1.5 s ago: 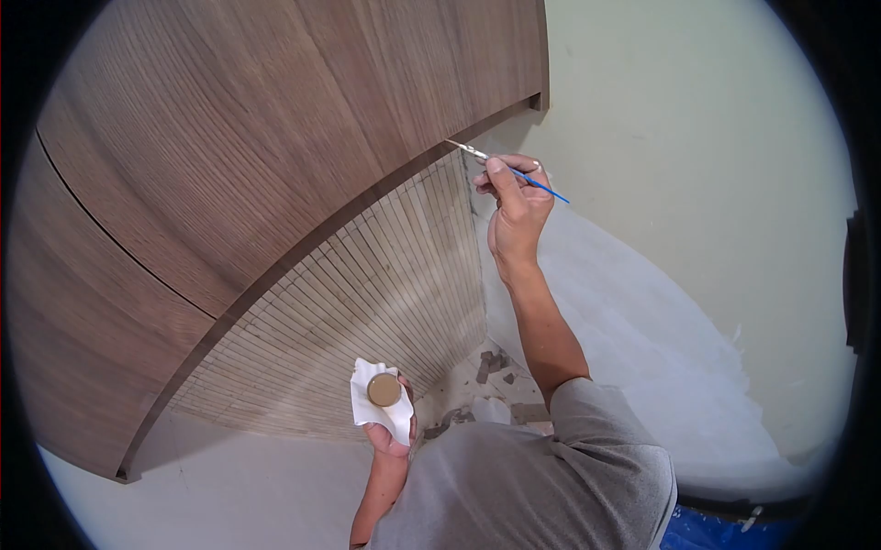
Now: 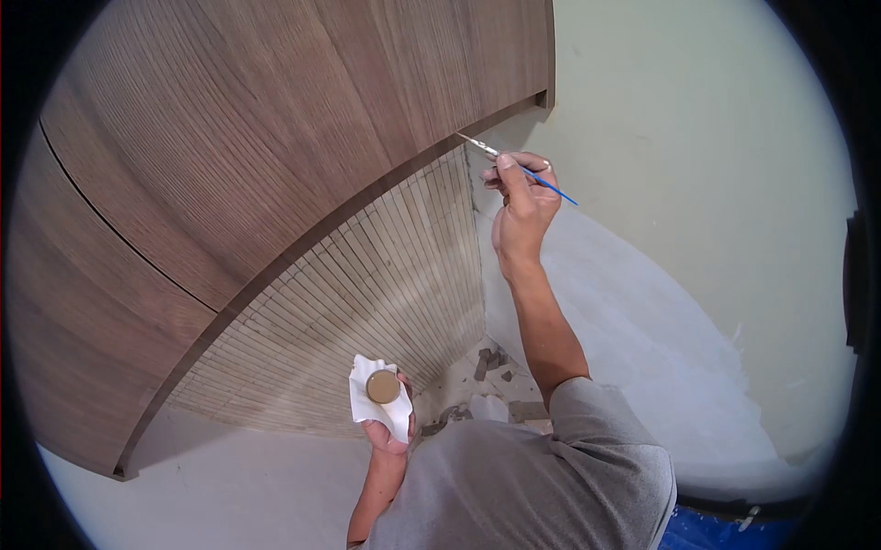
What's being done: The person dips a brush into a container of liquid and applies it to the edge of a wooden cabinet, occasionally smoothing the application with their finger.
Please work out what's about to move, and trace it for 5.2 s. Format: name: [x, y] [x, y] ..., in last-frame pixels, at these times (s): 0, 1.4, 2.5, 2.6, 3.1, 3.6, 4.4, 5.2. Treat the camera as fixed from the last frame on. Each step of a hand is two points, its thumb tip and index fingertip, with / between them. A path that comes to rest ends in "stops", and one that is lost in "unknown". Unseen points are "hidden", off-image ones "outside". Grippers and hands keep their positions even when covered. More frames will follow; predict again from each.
thin blue-handled paintbrush: [518, 166] [507, 171] [492, 179] [495, 177] [488, 182] [482, 185] [490, 179] [480, 180]
right hand: [507, 157]/[510, 156] [496, 162]/[499, 159] [481, 172]/[485, 171] [482, 170]/[487, 170] [474, 175]/[480, 173] [468, 177]/[475, 176] [475, 171]/[482, 169] [464, 181]/[482, 128]

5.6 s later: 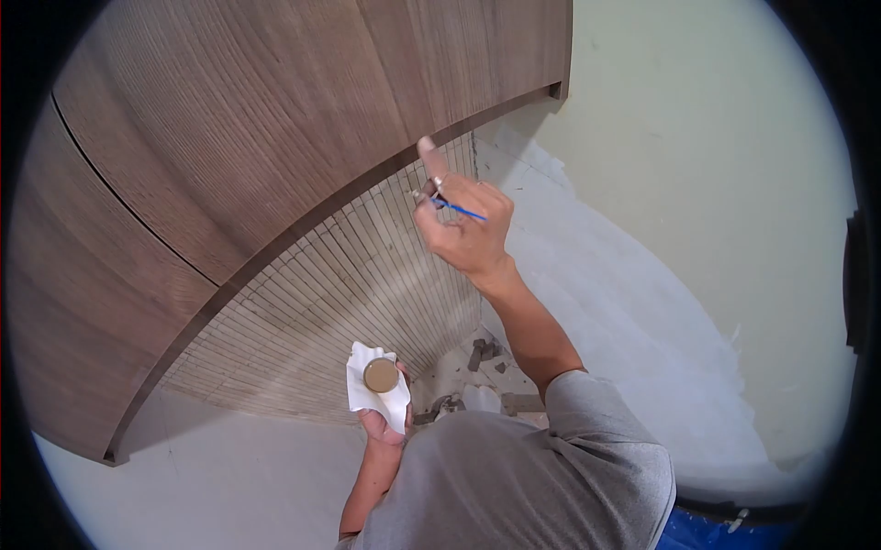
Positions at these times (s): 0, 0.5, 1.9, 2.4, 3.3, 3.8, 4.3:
thin blue-handled paintbrush: [446, 205] [462, 191] hidden hidden [612, 469] [608, 440] [612, 442]
small paint cup with white tissue: [380, 377] [380, 377] [394, 381] [394, 420] [451, 520] [452, 532] [448, 539]
left hand: [356, 380]/[368, 357] [355, 380]/[367, 357] [362, 386]/[391, 362] [366, 426]/[388, 401] [426, 528]/[433, 508] outside/[432, 518] outside/[427, 526]
right hand: [440, 196]/[432, 139] [447, 185]/[453, 127] [543, 397]/[547, 392] [579, 424]/[579, 420] [607, 473]/[604, 471] [602, 448]/[600, 444] [605, 449]/[603, 446]

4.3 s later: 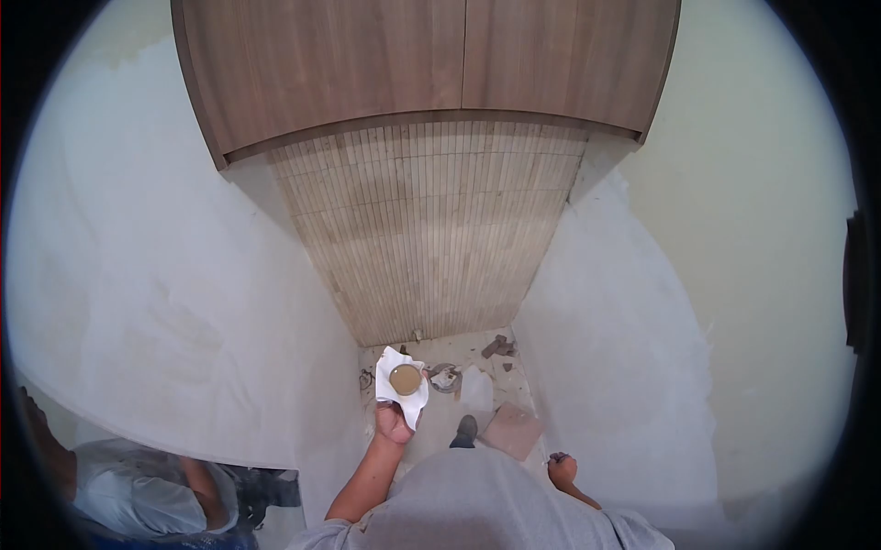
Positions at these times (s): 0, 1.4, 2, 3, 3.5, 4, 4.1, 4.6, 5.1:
thin blue-handled paintbrush: [562, 458] [541, 464] [516, 413] [472, 393] [457, 377] [461, 375] [462, 374] [458, 369] [436, 362]
small paint cup with white tissue: [403, 381] [403, 385] [396, 366] [407, 372] [420, 369] [419, 369] [419, 369] [419, 371] [430, 370]
left hand: [380, 380]/[397, 359] [384, 388]/[409, 371] [378, 353]/[400, 345] [378, 366]/[414, 356] [392, 363]/[428, 354] [393, 365]/[430, 355] [396, 368]/[426, 357] [396, 372]/[427, 357] [403, 364]/[433, 357]
right hand: [552, 460]/[552, 457] [534, 464]/[535, 461] [505, 403]/[505, 400] [453, 391]/[457, 384] [441, 380]/[446, 373] [449, 376]/[448, 372] [451, 376]/[449, 371] [448, 374]/[445, 370] [427, 367]/[424, 363]

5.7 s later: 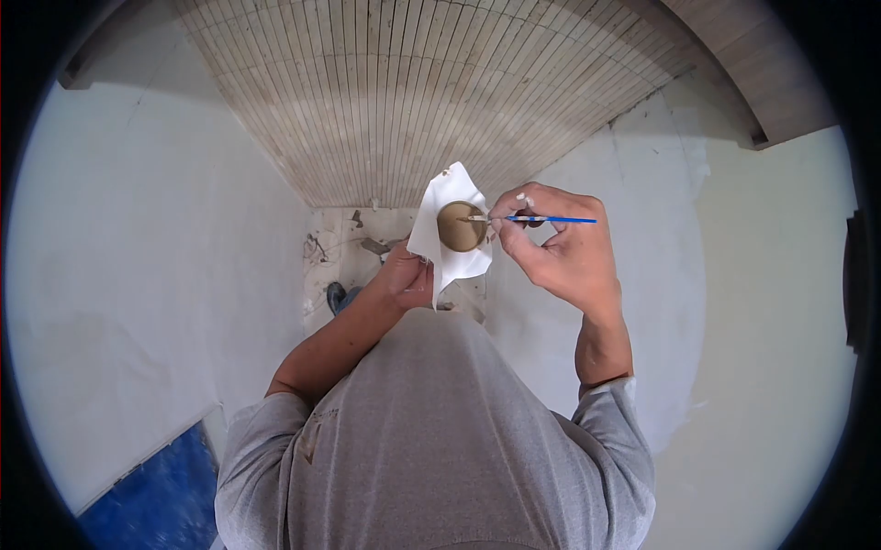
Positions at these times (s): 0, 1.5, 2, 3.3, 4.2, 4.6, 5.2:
thin blue-handled paintbrush: [527, 219] [590, 122] outside outside outside stops
small paint cup with white tissue: [460, 228] [319, 187] [331, 189] stops
left hand: [421, 219]/[468, 215] [277, 186]/[327, 155] [298, 176]/[332, 151] stops
right hand: [510, 227]/[504, 221] [561, 106]/[581, 104] outside outside outside outside outside

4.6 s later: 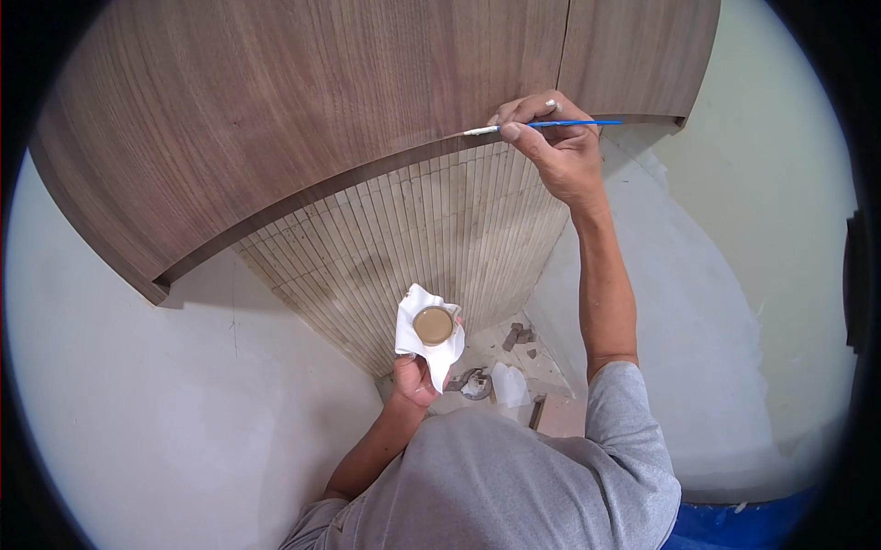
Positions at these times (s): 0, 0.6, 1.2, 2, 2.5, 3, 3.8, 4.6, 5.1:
thin blue-handled paintbrush: [534, 124] [535, 123] [536, 122] [556, 118] [571, 142] [525, 144] [491, 144] [497, 139] [503, 132]
right hand: [505, 128]/[516, 126] [508, 126]/[519, 126] [507, 125]/[517, 125] [531, 119]/[541, 117] [551, 138]/[558, 139] [502, 144]/[511, 141] [462, 147]/[474, 145] [470, 142]/[480, 139] [477, 131]/[485, 130]

